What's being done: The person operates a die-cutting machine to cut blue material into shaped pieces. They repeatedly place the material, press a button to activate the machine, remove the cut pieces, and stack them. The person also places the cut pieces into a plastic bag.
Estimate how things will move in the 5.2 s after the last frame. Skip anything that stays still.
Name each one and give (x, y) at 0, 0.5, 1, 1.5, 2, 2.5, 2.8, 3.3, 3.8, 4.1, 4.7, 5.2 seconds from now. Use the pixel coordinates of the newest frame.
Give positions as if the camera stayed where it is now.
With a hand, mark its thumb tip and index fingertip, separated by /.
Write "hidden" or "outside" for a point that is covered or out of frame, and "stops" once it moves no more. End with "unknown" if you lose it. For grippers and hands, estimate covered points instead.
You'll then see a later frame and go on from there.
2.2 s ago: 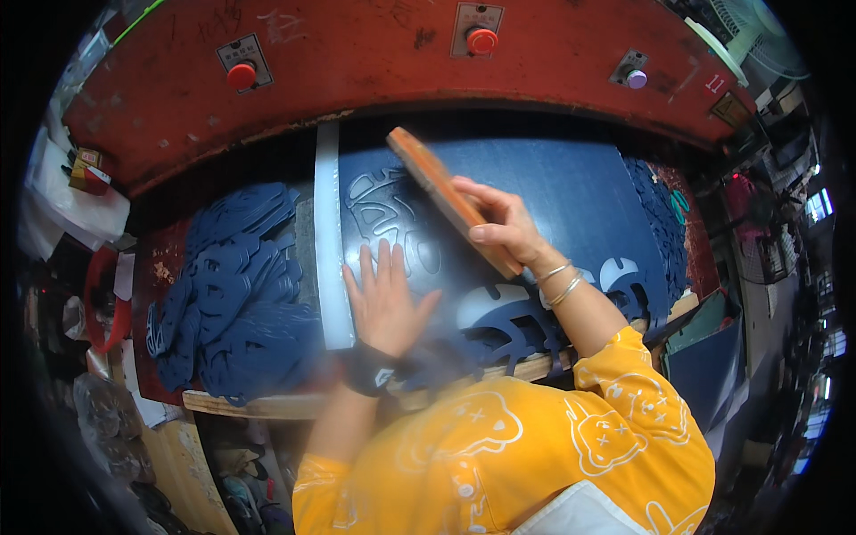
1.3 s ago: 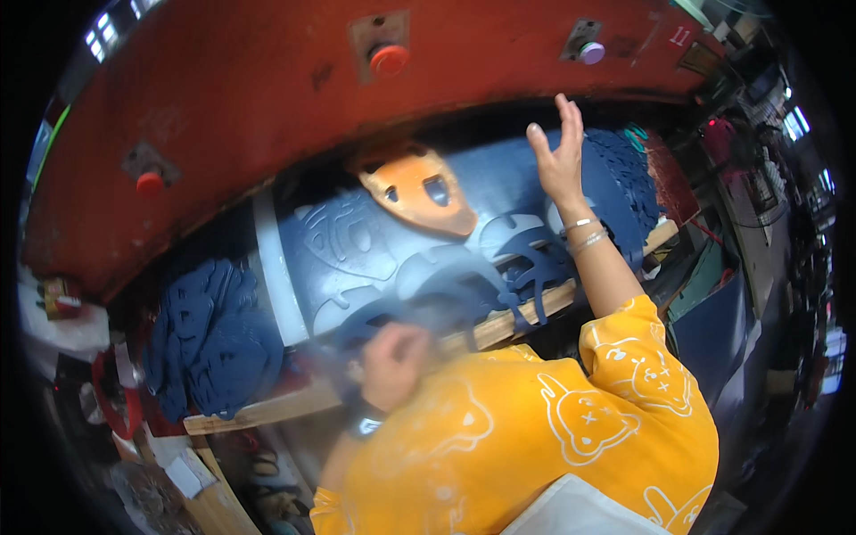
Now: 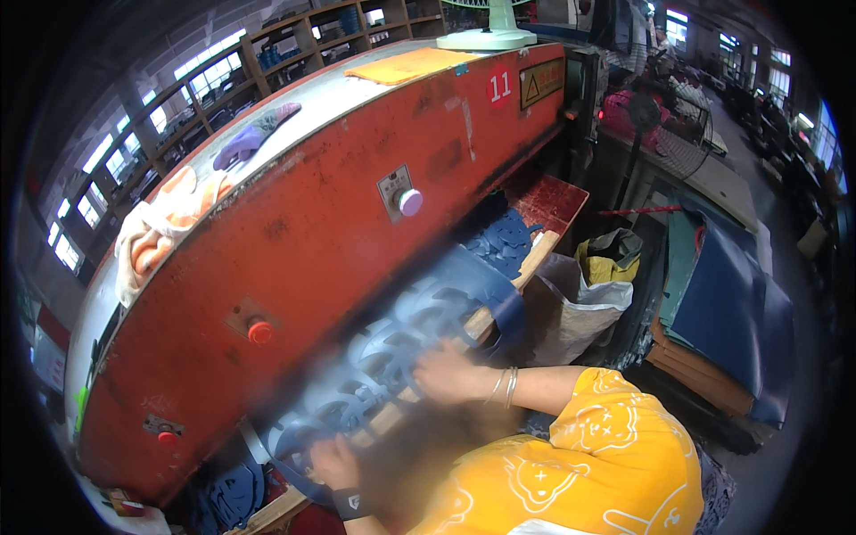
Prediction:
orange cutting die: (349, 410) (349, 410) (293, 314) (348, 284) (370, 312) (370, 312) (370, 312) (370, 312) (366, 320) (373, 314) (432, 279) (438, 295)
left hand: (341, 436)/(340, 451) (299, 412)/(299, 430) (309, 340)/(277, 331) (333, 352)/(295, 333) (343, 402)/(344, 402) (376, 414)/(371, 421) (392, 422)/(385, 427) (400, 423)/(392, 434) (390, 414)/(388, 423) (388, 345)/(343, 324) (421, 362)/(383, 334) (382, 419)/(382, 420)
right hand: (425, 385)/(429, 380) (319, 332)/(314, 300) (295, 333)/(282, 300) (349, 308)/(330, 285) (382, 240)/(385, 208) (400, 193)/(432, 155) (444, 364)/(434, 347) (455, 390)/(435, 366) (382, 343)/(364, 303) (374, 337)/(353, 307) (432, 302)/(413, 276) (459, 247)/(468, 217)

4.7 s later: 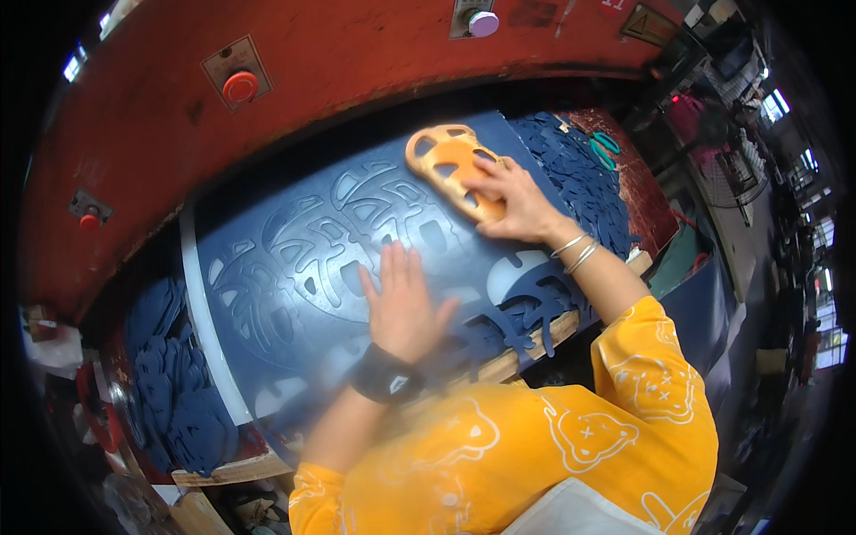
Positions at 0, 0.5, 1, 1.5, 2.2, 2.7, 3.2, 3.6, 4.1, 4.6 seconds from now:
orange cutting die: (461, 173) (461, 191) (461, 191) (461, 191) (461, 191) (485, 252) (533, 250) (598, 304) (612, 284) (622, 293)
large blue material sheet: (381, 254) (381, 254) (381, 254) (381, 254) (381, 254) (381, 254) (381, 254) (381, 254) (381, 254) (390, 307)
left hand: (451, 301)/(410, 252) (391, 372)/(390, 371) (425, 393)/(416, 402) (423, 392)/(412, 399) (445, 428)/(434, 433) (535, 376)/(500, 342) (544, 359)/(509, 343) (530, 359)/(507, 346) (423, 492)/(398, 484) (343, 523)/(320, 523)
right hand: (485, 224)/(468, 179) (548, 173)/(571, 140) (575, 163)/(626, 133) (514, 342)/(517, 328) (536, 327)/(527, 302) (533, 355)/(525, 308) (587, 332)/(563, 285) (659, 332)/(621, 321) (627, 338)/(634, 307) (618, 322)/(617, 308)

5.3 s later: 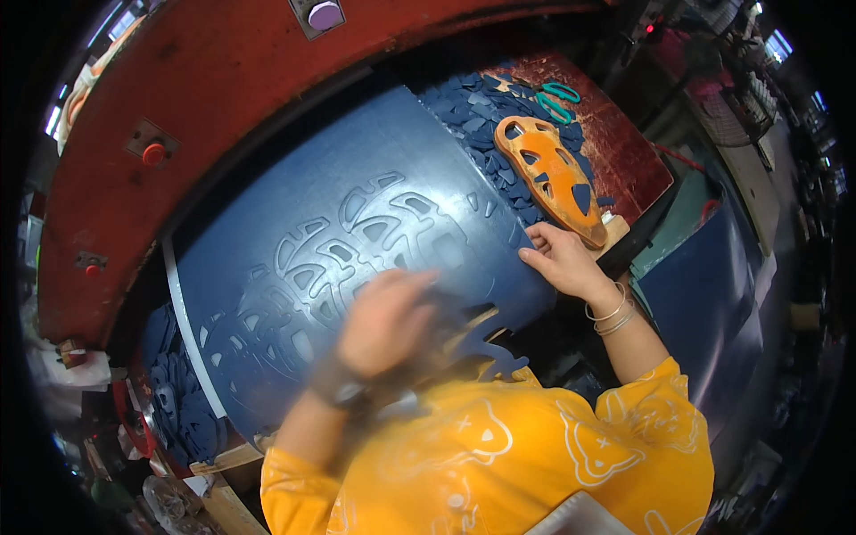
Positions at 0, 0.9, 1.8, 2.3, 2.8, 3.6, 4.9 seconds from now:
bunch of blue cut pieces: (415, 241) (303, 203) (325, 298) (330, 286) (257, 285) (267, 260) (176, 340)
left hand: (424, 312)/(429, 279) (250, 201)/(263, 178) (393, 345)/(417, 292) (393, 346)/(399, 289) (266, 288)/(242, 269) (276, 269)/(262, 231) (186, 351)/(153, 332)
right hand: (524, 255)/(526, 235) (421, 238)/(414, 223) (472, 233)/(465, 231) (470, 233)/(463, 229) (469, 235)/(464, 229) (289, 297)/(291, 267) (239, 309)/(235, 282)

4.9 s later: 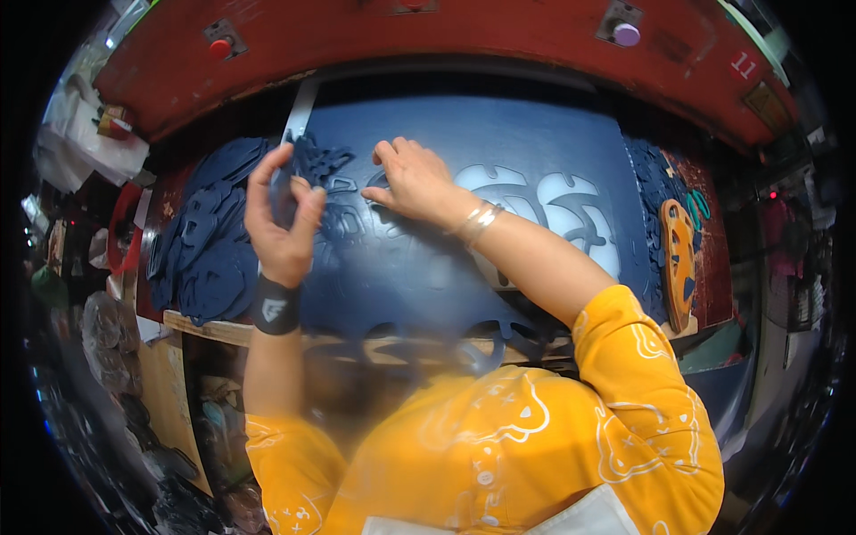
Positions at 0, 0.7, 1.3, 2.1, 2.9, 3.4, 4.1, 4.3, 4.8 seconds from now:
bunch of blue cut pieces: (302, 174) (399, 240) (356, 159) (268, 81) (241, 120) (309, 280) (252, 228) (259, 220) (273, 208)
left hand: (318, 193)/(290, 147) (417, 307)/(455, 273) (332, 130)/(342, 114) (220, 10)/(217, 3) (216, 83)/(205, 46) (316, 314)/(320, 276) (236, 217)/(233, 187) (260, 218)/(255, 186) (262, 194)/(268, 166)
right hand: (376, 192)/(388, 165) (559, 182)/(555, 166) (401, 225)/(404, 208) (470, 297)/(472, 279) (362, 220)/(341, 183) (358, 329)/(355, 321) (313, 277)/(325, 258) (274, 279)/(306, 252) (303, 245)/(308, 247)

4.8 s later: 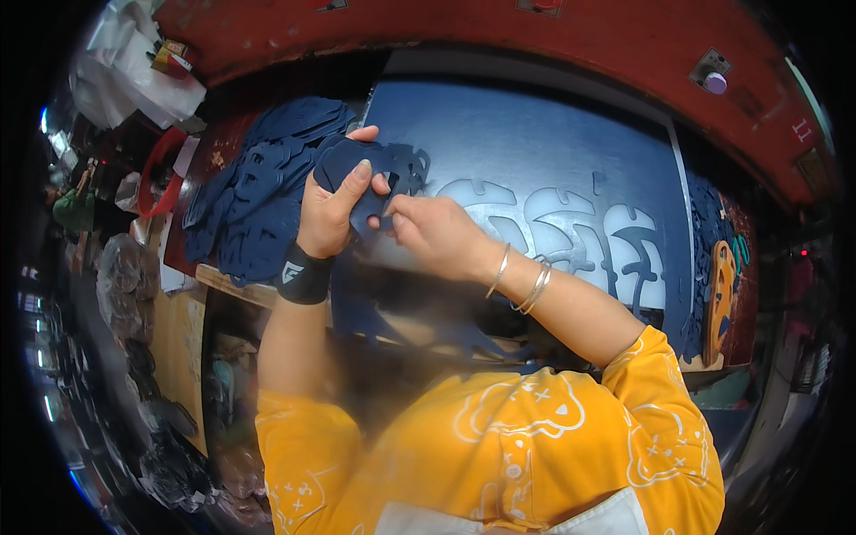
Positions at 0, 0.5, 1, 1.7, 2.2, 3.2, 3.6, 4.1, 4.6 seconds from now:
orange cutting die: (720, 300) (720, 300) (720, 300) (720, 300) (720, 300) (726, 294) (712, 280) (687, 345) (746, 422)
large blue material sheet: (522, 201) (522, 201) (522, 201) (517, 194) (548, 221) (573, 236) (540, 225) stops
bunch of blue cut pieces: (368, 177) (211, 63) (159, 152) hidden hidden hidden hidden hidden hidden
left hand: (362, 159)/(368, 131) (178, 45)/(189, 39) (137, 116)/(144, 101) (370, 228)/(355, 194) (356, 223)/(355, 202) (391, 186)/(376, 159) (366, 184)/(336, 159) (366, 190)/(357, 169) (386, 200)/(385, 179)
right hand: (396, 222)/(397, 224) (473, 309)/(478, 306) (565, 249)/(564, 245) (682, 304)/(697, 281) (682, 325)/(693, 309) (702, 336)/(720, 313) (688, 311)/(713, 281) (718, 364)/(699, 320) (666, 432)/(739, 431)

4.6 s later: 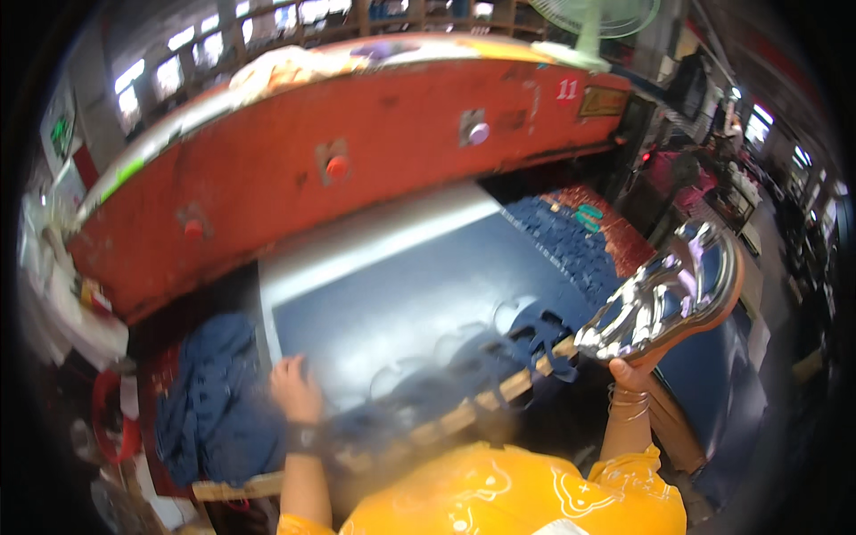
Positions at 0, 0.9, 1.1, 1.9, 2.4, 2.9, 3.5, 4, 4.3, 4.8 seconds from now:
orange cutting die: (662, 297) (331, 317) (333, 319) (342, 333) (342, 337) (339, 343) (339, 343) (339, 343) (339, 343) (337, 391)
left hand: (310, 374)/(301, 358) (329, 390)/(311, 372) (328, 388)/(311, 372) (284, 347)/(270, 314) (285, 352)/(268, 322) (395, 431)/(388, 433) (381, 422)/(370, 418) (377, 420)/(368, 415) (400, 442)/(390, 438) (366, 469)/(318, 460)
right hand: (606, 364)/(670, 306) (345, 355)/(322, 328) (343, 356)/(321, 332) (399, 367)/(384, 335) (415, 366)/(400, 326) (528, 221)/(560, 194) (504, 357)/(501, 342) (496, 390)/(492, 372) (516, 401)/(515, 386) (383, 468)/(350, 431)

